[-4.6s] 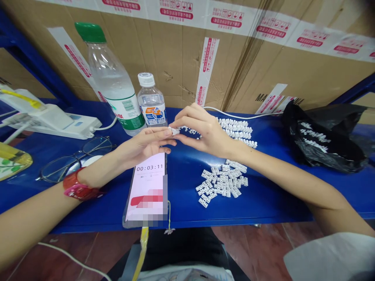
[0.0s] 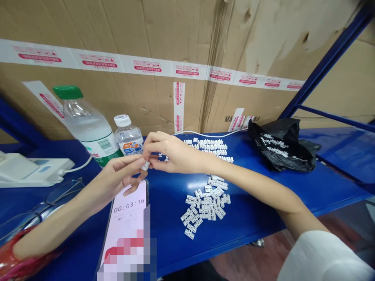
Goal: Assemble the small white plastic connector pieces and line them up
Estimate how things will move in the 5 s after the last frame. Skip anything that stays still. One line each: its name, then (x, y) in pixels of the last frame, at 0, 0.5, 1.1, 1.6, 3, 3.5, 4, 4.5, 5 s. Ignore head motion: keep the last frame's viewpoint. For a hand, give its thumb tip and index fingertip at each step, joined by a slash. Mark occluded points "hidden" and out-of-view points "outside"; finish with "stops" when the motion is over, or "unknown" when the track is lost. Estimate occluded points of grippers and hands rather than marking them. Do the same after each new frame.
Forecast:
white plastic connector block: (145, 165) (147, 159) (144, 156) (145, 157) (150, 160) (147, 159) (145, 157) stops
left hand: (151, 161)/(155, 163) (151, 160)/(151, 151) (146, 158)/(147, 157) (149, 160)/(148, 158) (155, 168)/(151, 162) (153, 162)/(150, 160) (149, 160)/(148, 162) (146, 160)/(145, 160) (149, 160)/(144, 161)
right hand: (149, 158)/(147, 165) (146, 166)/(141, 160) (146, 158)/(137, 158) (157, 160)/(157, 156) (149, 154)/(143, 154) (149, 157)/(145, 158) (147, 161)/(139, 153) (151, 162)/(143, 152) (166, 158)/(167, 163)

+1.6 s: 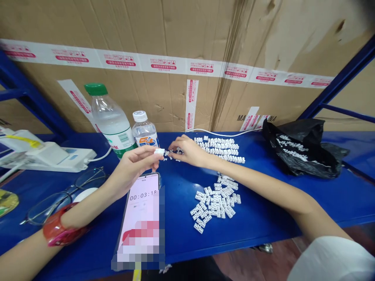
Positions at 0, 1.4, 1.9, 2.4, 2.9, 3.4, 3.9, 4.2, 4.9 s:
left hand: (163, 155)/(161, 153) (168, 162)/(165, 157) (167, 157)/(163, 155) (164, 154)/(162, 156) (161, 154)/(159, 154) (163, 155)/(157, 155) (165, 156)/(158, 154) (165, 157)/(159, 154) (166, 159)/(161, 157)
right hand: (168, 155)/(168, 152) (163, 148)/(158, 148) (163, 151)/(159, 152) (161, 155)/(154, 147) (164, 157)/(157, 147) (177, 154)/(177, 159) (181, 160)/(179, 162) (180, 160)/(178, 163) (162, 149)/(162, 151)

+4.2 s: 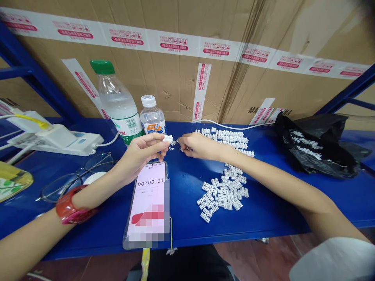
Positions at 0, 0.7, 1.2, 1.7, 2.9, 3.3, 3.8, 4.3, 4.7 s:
white plastic connector block: (168, 139) (169, 141) (167, 142) (167, 143) (191, 177) (197, 185) (196, 183) (197, 183) (212, 161)
left hand: (174, 145)/(167, 142) (175, 147)/(169, 145) (174, 151)/(167, 150) (174, 149)/(166, 149) (193, 185)/(188, 183) (198, 191)/(195, 193) (191, 186)/(198, 181) (192, 186)/(197, 172) (187, 171)/(191, 169)
right hand: (187, 150)/(184, 153) (172, 137)/(171, 138) (171, 140)/(170, 145) (171, 141)/(171, 144) (197, 186)/(192, 182) (207, 190)/(201, 187) (201, 191)/(191, 183) (200, 189)/(194, 186) (214, 161)/(215, 166)

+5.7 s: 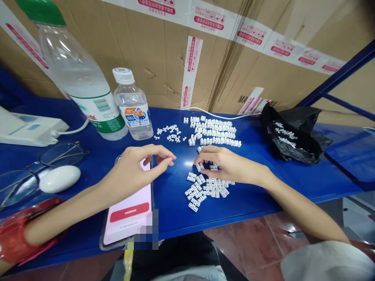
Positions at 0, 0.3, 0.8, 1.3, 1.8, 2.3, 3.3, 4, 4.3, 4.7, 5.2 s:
white plastic connector block: (200, 166) (169, 146) (151, 126) (151, 126) (154, 127) (149, 123) (152, 127) (167, 149) (171, 156) (174, 161) (174, 164)
bunch of tiny white plastic levers: (170, 133) (170, 133) (174, 134) (175, 148) (176, 168) (171, 169) (175, 174) (175, 174) (175, 174) (175, 174) hidden
left hand: (173, 159)/(175, 163) (174, 146)/(178, 155) (157, 129)/(162, 127) (155, 124)/(162, 127) (157, 128)/(163, 129) (153, 122)/(160, 124) (161, 132)/(164, 131) (172, 160)/(175, 157) (176, 165)/(178, 165) (177, 168)/(179, 169) (178, 172)/(182, 176)
right hand: (201, 171)/(195, 168) (170, 154)/(165, 146) (166, 127)/(162, 125) (157, 153)/(151, 139) (179, 156)/(168, 150) (165, 154)/(148, 146) (179, 153)/(170, 159) (182, 159)/(175, 158) (185, 153)/(183, 154) (180, 159)/(177, 161) (177, 162)/(173, 162)

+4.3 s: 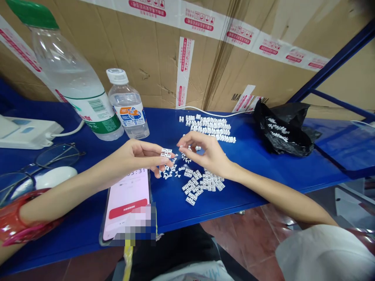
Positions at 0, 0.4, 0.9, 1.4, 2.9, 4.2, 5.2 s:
white plastic connector block: (166, 153) (169, 157) (170, 160) (169, 158) (169, 158) (175, 167) (168, 151)
left hand: (171, 162)/(174, 161) (172, 164)/(174, 165) (173, 168)/(177, 171) (173, 166)/(176, 171) (173, 166)/(176, 171) (174, 175)/(175, 171) (169, 158)/(170, 153)
right hand: (180, 150)/(178, 150) (175, 155)/(172, 157) (172, 158)/(168, 158) (175, 159)/(165, 160) (176, 166)/(167, 165) (177, 168)/(168, 166) (183, 169)/(184, 173)

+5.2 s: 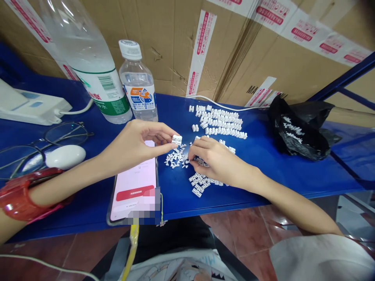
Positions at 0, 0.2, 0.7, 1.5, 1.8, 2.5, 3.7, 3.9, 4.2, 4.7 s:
white plastic connector block: (177, 140) (177, 141) (181, 150) (179, 149) (181, 152) (184, 151) (206, 139) stops
left hand: (180, 146)/(181, 142) (181, 148)/(182, 143) (184, 156)/(184, 155) (185, 157)/(183, 154) (186, 159)/(185, 156) (184, 160)/(183, 158) (174, 138)/(174, 142) (173, 136)/(173, 140) (174, 135)/(172, 140) (174, 130)/(172, 137)
right hand: (191, 159)/(191, 164) (193, 153)/(191, 158) (188, 149)/(185, 152) (186, 156)/(183, 155) (187, 153)/(185, 155) (188, 161)/(179, 151) (226, 152)/(227, 147) (225, 151)/(223, 146) (225, 149)/(222, 149) (227, 150)/(219, 150)

